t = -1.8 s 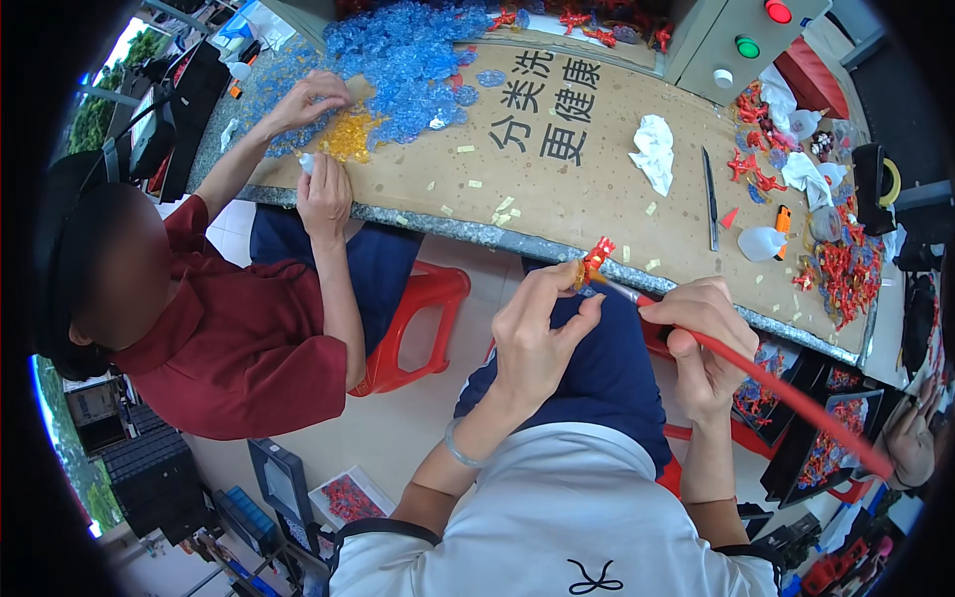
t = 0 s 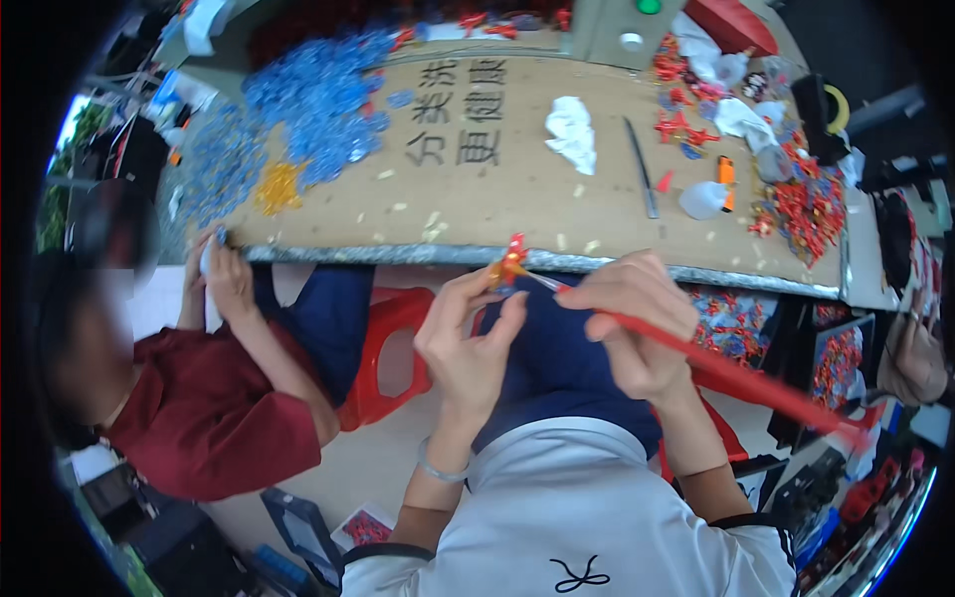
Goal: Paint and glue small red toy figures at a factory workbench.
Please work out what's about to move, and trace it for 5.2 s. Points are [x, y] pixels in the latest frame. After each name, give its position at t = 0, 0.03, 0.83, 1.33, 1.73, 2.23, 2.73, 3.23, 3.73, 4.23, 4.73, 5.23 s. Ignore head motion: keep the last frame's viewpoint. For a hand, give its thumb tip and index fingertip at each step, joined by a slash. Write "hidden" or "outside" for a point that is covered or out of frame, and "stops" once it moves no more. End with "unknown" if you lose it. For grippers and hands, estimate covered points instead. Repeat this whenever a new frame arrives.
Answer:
red-handled paintbrush: [701, 358] [706, 341] [626, 299] [625, 292] [646, 285] [643, 292] [648, 281] [645, 278] [625, 303] [635, 297] [627, 304] [640, 312]
red toy figure with blue base: [510, 263] [513, 262] [519, 266] [527, 270] [539, 284] [549, 298] [552, 297] [550, 296] [522, 279] [525, 281] [521, 282] [541, 294]
left hand: [515, 296]/[488, 271] [520, 294]/[493, 269] [496, 287]/[515, 278] [507, 293]/[515, 263] [502, 297]/[517, 270] [543, 311]/[517, 264] [549, 313]/[527, 265] [546, 312]/[523, 267] [523, 292]/[494, 260] [515, 295]/[505, 261] [517, 291]/[507, 260] [539, 308]/[508, 265]
right hand: [578, 326]/[580, 302] [584, 326]/[587, 301] [558, 277]/[579, 261] [561, 264]/[596, 267] [572, 243]/[597, 252] [562, 274]/[606, 275] [561, 268]/[607, 267] [562, 267]/[606, 266] [556, 286]/[603, 290] [567, 278]/[606, 278] [553, 279]/[597, 280] [557, 281]/[597, 281]

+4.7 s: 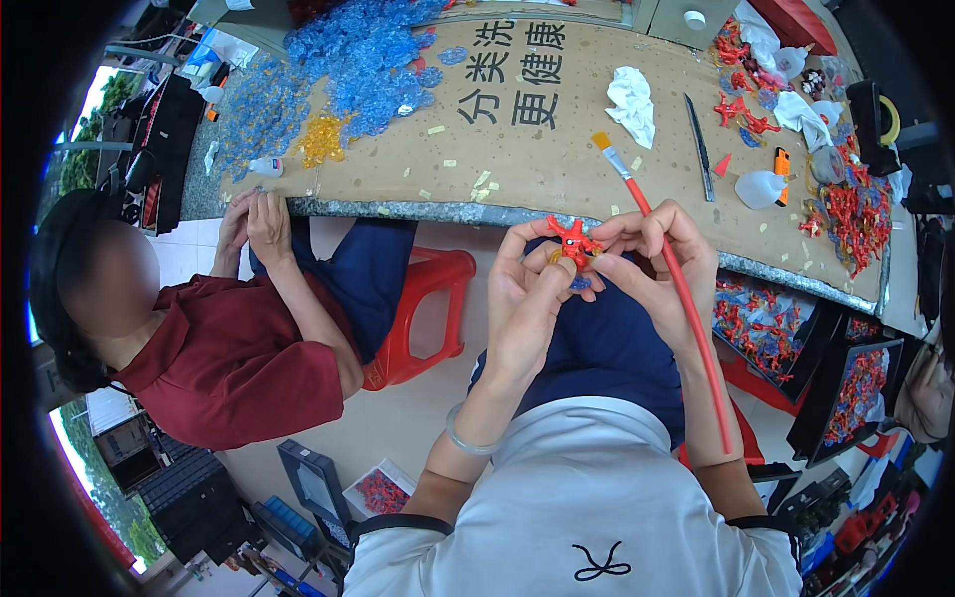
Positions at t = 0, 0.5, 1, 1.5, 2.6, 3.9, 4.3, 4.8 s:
red-handled paintbrush: [682, 284] [693, 294] [738, 375] [836, 446] [785, 402] [822, 355] [841, 341] [850, 330]
red toy figure with blue base: [575, 249] [593, 263] [687, 340] hidden hidden hidden hidden hidden
red toy figure with blue base: hidden hidden hidden hidden [743, 367] [662, 284] [677, 306] [669, 294]
left hand: [569, 259]/[561, 226] [589, 279]/[562, 230] [646, 332]/[620, 238] [661, 300]/[673, 252] [728, 384]/[747, 332] [661, 326]/[662, 279] [672, 340]/[676, 292] [670, 326]/[679, 278]
right hand: [608, 249]/[653, 254] [612, 251]/[652, 256] [693, 347]/[728, 360] [861, 410]/[856, 422] [748, 372]/[777, 383] [737, 345]/[734, 330] [790, 358]/[761, 334] [843, 343]/[794, 321]

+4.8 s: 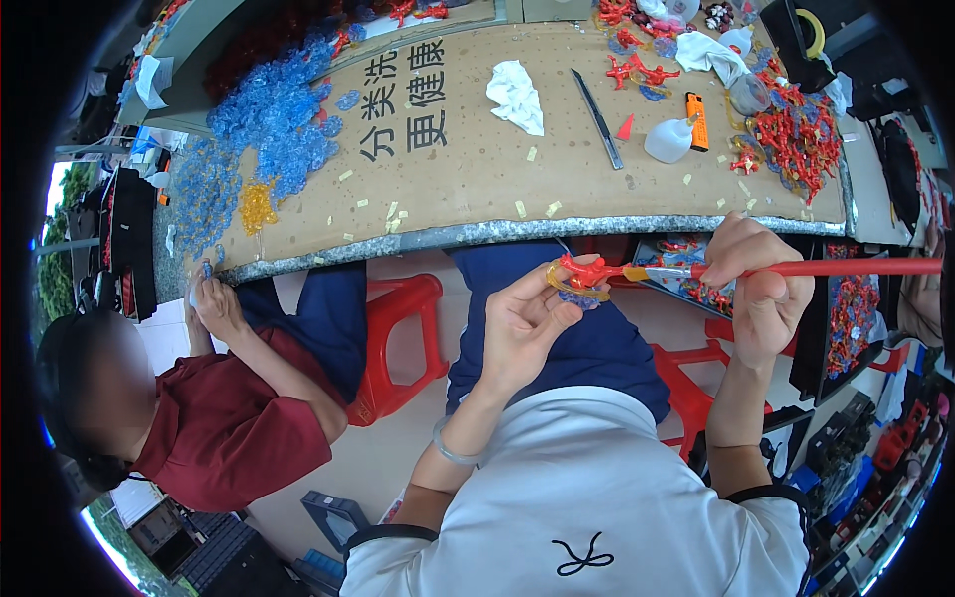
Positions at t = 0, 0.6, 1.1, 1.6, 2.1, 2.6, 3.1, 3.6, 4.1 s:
red-handled paintbrush: [783, 269] [843, 306] [724, 342] [679, 297] [739, 365] [736, 297] [686, 358] [693, 341] [756, 319]
red toy figure with blue base: [582, 279] outside hidden hidden hidden hidden hidden hidden hidden
red toy figure with blue base: hidden hidden hidden hidden [668, 347] [546, 275] [530, 269] [541, 275] [551, 278]
left hand: [589, 311]/[590, 260] outside [511, 191]/[509, 169] [577, 283]/[585, 264] [654, 360]/[666, 332] [544, 292]/[544, 273] [524, 287]/[524, 268] [531, 294]/[536, 278] [541, 294]/[545, 280]
right hand: [773, 287]/[716, 275] [827, 309]/[784, 305] [724, 306]/[724, 304] [680, 255]/[684, 254] [689, 342]/[725, 357] [734, 304]/[679, 263] [601, 367]/[603, 326] [603, 354]/[607, 319] [647, 262]/[642, 261]

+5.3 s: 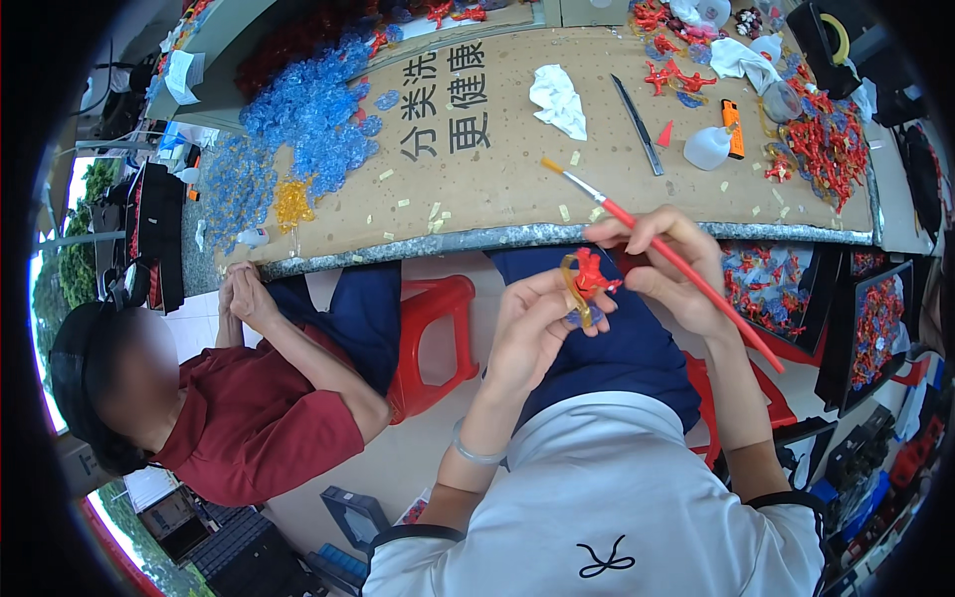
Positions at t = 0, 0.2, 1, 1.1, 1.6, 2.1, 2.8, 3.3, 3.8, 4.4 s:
red-handled paintbrush: [671, 258] [654, 267] [678, 248] [691, 251] [685, 254] [592, 100] [544, 99] stops
white glue bottle: [707, 148] [707, 148] [707, 148] [707, 148] [707, 148] [707, 148] [711, 144] [675, 286] [651, 300] [651, 302]
red toy figure with blue base: [588, 284] [586, 300] [586, 276] [580, 273] [599, 294] [556, 270] [576, 254] [564, 254] stops
left hand: [567, 291]/[598, 287] [560, 289]/[606, 289] [575, 295]/[563, 242] [571, 294]/[556, 242] [598, 317]/[580, 253] [569, 298]/[540, 235] [591, 284]/[564, 220] [583, 283]/[551, 220] [578, 287]/[542, 221] [573, 288]/[545, 223]
right hand: [624, 267]/[629, 253] [602, 284]/[619, 263] [599, 240]/[599, 225] [621, 226]/[616, 200] [601, 256]/[617, 253] [593, 161]/[606, 168] [695, 143]/[706, 126] [649, 305]/[677, 256] [630, 313]/[653, 267] [635, 310]/[651, 267]

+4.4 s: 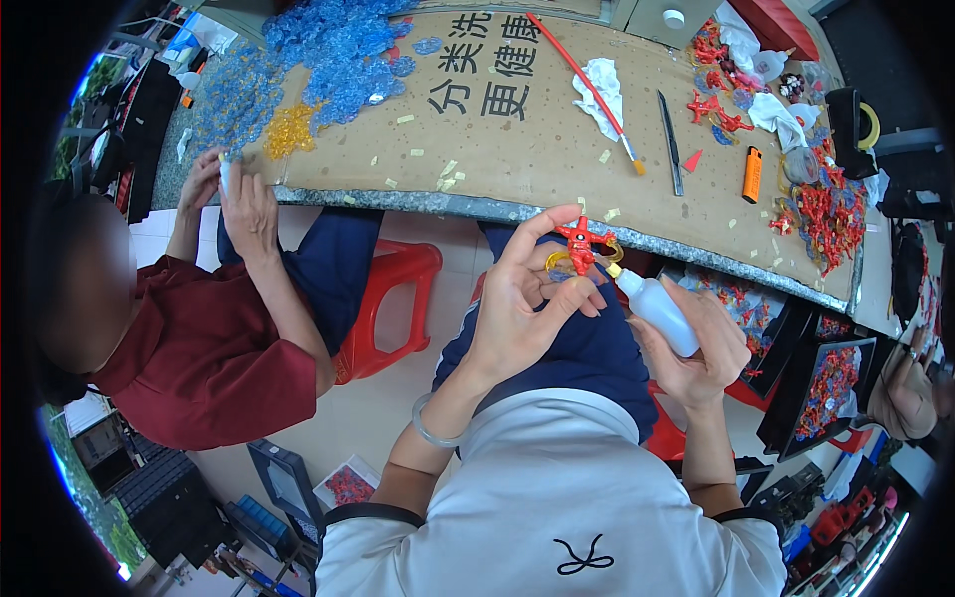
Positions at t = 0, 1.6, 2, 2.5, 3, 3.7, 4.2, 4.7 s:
white glue bottle: [660, 312] [720, 185] stops
red toy figure with blue base: [582, 248] [582, 249] [606, 276] [612, 291] [616, 287] [608, 297] [606, 290] [594, 293]
left hand: [591, 280]/[574, 209] [584, 283]/[552, 204] [607, 304]/[593, 233] [608, 334]/[594, 237] [620, 326]/[596, 227] [618, 344]/[612, 248] [605, 332]/[606, 246] [592, 331]/[592, 245]
right hand: [639, 315]/[669, 278] [727, 193]/[749, 179] [623, 259]/[611, 255] [630, 275]/[619, 276] [627, 271]/[622, 275] [622, 278]/[612, 277] [618, 270]/[609, 272] [605, 269]/[602, 280]

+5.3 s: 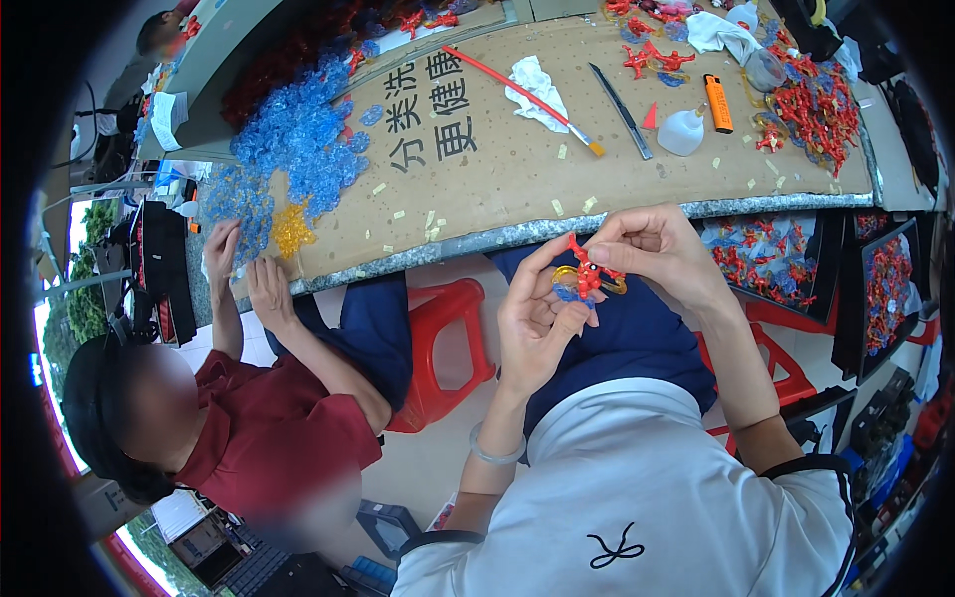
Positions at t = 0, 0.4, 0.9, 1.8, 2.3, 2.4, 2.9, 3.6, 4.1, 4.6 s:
left hand: [587, 303]/[563, 237] [562, 287]/[559, 233] [537, 269]/[588, 249] [565, 275]/[612, 278] [568, 277]/[614, 280] [568, 277]/[614, 275] [602, 291]/[576, 249] [608, 292]/[562, 251] [604, 292]/[569, 251] [600, 297]/[570, 253]
right hand: [596, 250]/[587, 254] [610, 230]/[597, 238] [599, 253]/[588, 238] [602, 248]/[601, 248] [601, 247]/[602, 250] [601, 246]/[600, 246] [613, 241]/[602, 227] [609, 236]/[595, 223] [608, 238]/[595, 225] [605, 242]/[595, 234]

